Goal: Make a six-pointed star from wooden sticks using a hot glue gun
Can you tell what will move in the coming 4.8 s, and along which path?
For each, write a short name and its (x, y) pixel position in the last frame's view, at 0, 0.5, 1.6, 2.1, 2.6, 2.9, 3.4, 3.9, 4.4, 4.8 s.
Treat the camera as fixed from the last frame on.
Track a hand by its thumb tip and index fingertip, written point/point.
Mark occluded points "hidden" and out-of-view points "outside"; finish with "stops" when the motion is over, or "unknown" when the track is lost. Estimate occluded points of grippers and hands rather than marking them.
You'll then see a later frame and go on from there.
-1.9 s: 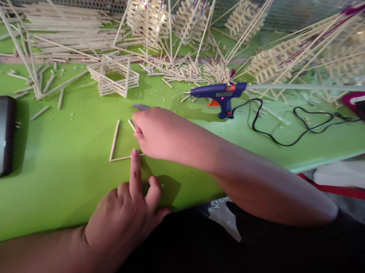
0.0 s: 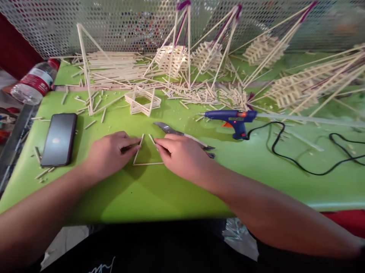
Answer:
blue hot glue gun: (234, 119) (234, 119) (234, 119) (233, 119) (205, 126) (181, 132) (173, 139) (204, 116) (183, 118) (181, 119)
long translucent glue stick: (311, 120) (311, 120) (311, 120) (339, 122) (319, 131) (300, 140) (254, 154) (223, 211) (155, 190) (155, 195)
left hand: (137, 146)/(140, 141) (138, 147)/(142, 142) (138, 146)/(140, 142) (132, 142)/(136, 142) (136, 145)/(138, 144) (136, 146)/(139, 145) (139, 147)/(143, 143) (154, 159)/(155, 169) (170, 184)/(171, 189) (169, 183)/(168, 193)
right hand: (158, 145)/(155, 151) (157, 147)/(155, 151) (170, 140)/(177, 153) (236, 131)/(246, 124) unknown

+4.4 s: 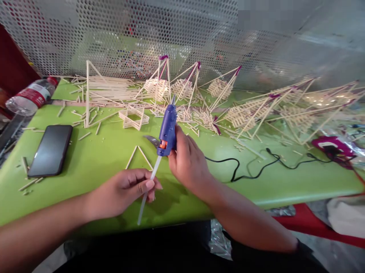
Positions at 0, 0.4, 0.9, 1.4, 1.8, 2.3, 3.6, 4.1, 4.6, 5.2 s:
blue hot glue gun: (168, 131) (167, 132) (166, 135) (168, 135) (164, 138) (158, 146) (169, 146) (173, 138) (178, 143) (164, 139)
long translucent glue stick: (147, 190) (148, 190) (148, 188) (146, 200) (144, 198) (138, 199) (139, 197) (143, 184) (148, 186) (142, 189)
left hand: (160, 183)/(160, 191) (159, 182)/(157, 194) (161, 189)/(155, 196) (158, 186)/(161, 200) (161, 191)/(153, 199) (154, 176)/(152, 194) (153, 179)/(150, 202) (146, 173)/(152, 191) stops
right hand: (170, 147)/(175, 120) (169, 149)/(174, 124) (167, 151)/(179, 126) (167, 153)/(181, 129) (167, 155)/(179, 132) (167, 155)/(170, 133) (168, 156)/(166, 140) (166, 159)/(171, 136) (164, 164)/(171, 142) (159, 162)/(159, 141)

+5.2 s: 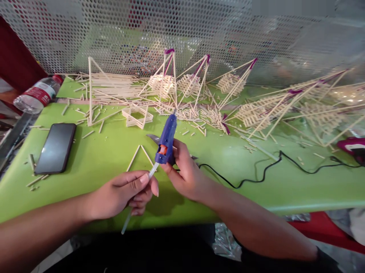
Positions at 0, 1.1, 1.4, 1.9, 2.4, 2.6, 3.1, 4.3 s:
blue hot glue gun: (167, 140) (164, 142) (166, 139) (166, 139) (176, 139) (175, 140) (167, 145) (168, 141)
long translucent glue stick: (139, 197) (126, 212) (126, 213) (126, 212) (131, 199) stops
left hand: (150, 176)/(154, 196) (146, 170)/(145, 189) (145, 170)/(144, 191) (147, 173)/(144, 193) (150, 176)/(146, 191) (151, 174)/(150, 192) (149, 172)/(152, 188) (149, 175)/(145, 190)
right hand: (162, 163)/(161, 142) (158, 162)/(160, 141) (160, 161)/(163, 139) (161, 162)/(163, 138) (166, 163)/(173, 140) (166, 164)/(172, 141) (162, 166)/(165, 143) (169, 159)/(169, 138)

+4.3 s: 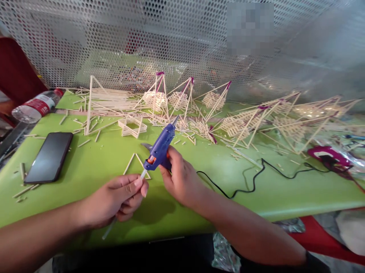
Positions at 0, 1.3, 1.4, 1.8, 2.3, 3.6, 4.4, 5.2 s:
blue hot glue gun: (161, 148) (182, 132) (181, 133) (157, 154) (159, 142) (153, 150) stops
long translucent glue stick: (125, 203) (280, 213) (280, 167) (218, 156) (200, 143) (188, 153) stops
red and white handled shears: (147, 146) (147, 146) (147, 146) (147, 146) (161, 143) (162, 148) stops
left hand: (143, 179)/(140, 196) (152, 222)/(169, 216) (151, 228)/(162, 228) (124, 170)/(130, 165) (126, 171)/(133, 162) (127, 174)/(135, 163) (124, 174)/(136, 164) (123, 174)/(136, 164)
right hand: (163, 165)/(162, 145) (174, 143)/(171, 137) (177, 142)/(168, 139) (157, 162)/(152, 171) (167, 153)/(160, 160) (158, 166)/(166, 179) (158, 166)/(167, 179) (157, 166)/(163, 177)

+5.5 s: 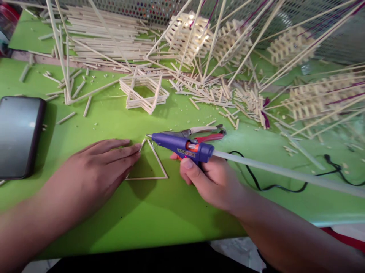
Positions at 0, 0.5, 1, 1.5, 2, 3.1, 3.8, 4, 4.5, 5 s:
blue hot glue gun: (184, 147) (214, 128) (216, 126) (218, 126) stops
long translucent glue stick: (288, 172) outside outside outside (325, 136) stops
red and white handled shears: (190, 134) (205, 111) (198, 104) stops
left hand: (127, 170)/(142, 159) (130, 169)/(141, 154) (129, 170)/(140, 154) (128, 169)/(138, 153) (130, 167)/(140, 152) (130, 165)/(142, 154) (131, 165)/(143, 157) (132, 166)/(146, 156) (128, 183)/(125, 169) (122, 182)/(128, 169)
right hand: (178, 162)/(173, 168) (203, 137)/(185, 138) (203, 133)/(203, 132) (221, 142)/(218, 137) (174, 164)/(164, 161) (159, 156)/(150, 154) (159, 157)/(148, 153) (159, 156)/(149, 153) (175, 168)/(163, 164) (171, 165)/(167, 166)

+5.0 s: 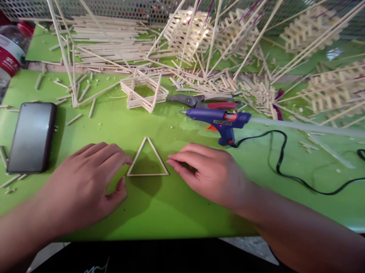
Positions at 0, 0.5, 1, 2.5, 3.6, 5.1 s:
short wooden stick: (137, 156) (137, 156) (137, 156) (137, 156) (139, 147) (138, 146)
left hand: (123, 177)/(129, 165) (133, 177)/(130, 179) (102, 153)/(96, 162) (110, 155)/(100, 166) (134, 174)/(145, 150) (147, 174)/(147, 149)
right hand: (171, 161)/(168, 162) (170, 162)/(169, 164) (170, 162)/(169, 164) (171, 153)/(189, 167) (159, 150)/(151, 150) (156, 150)/(151, 149)

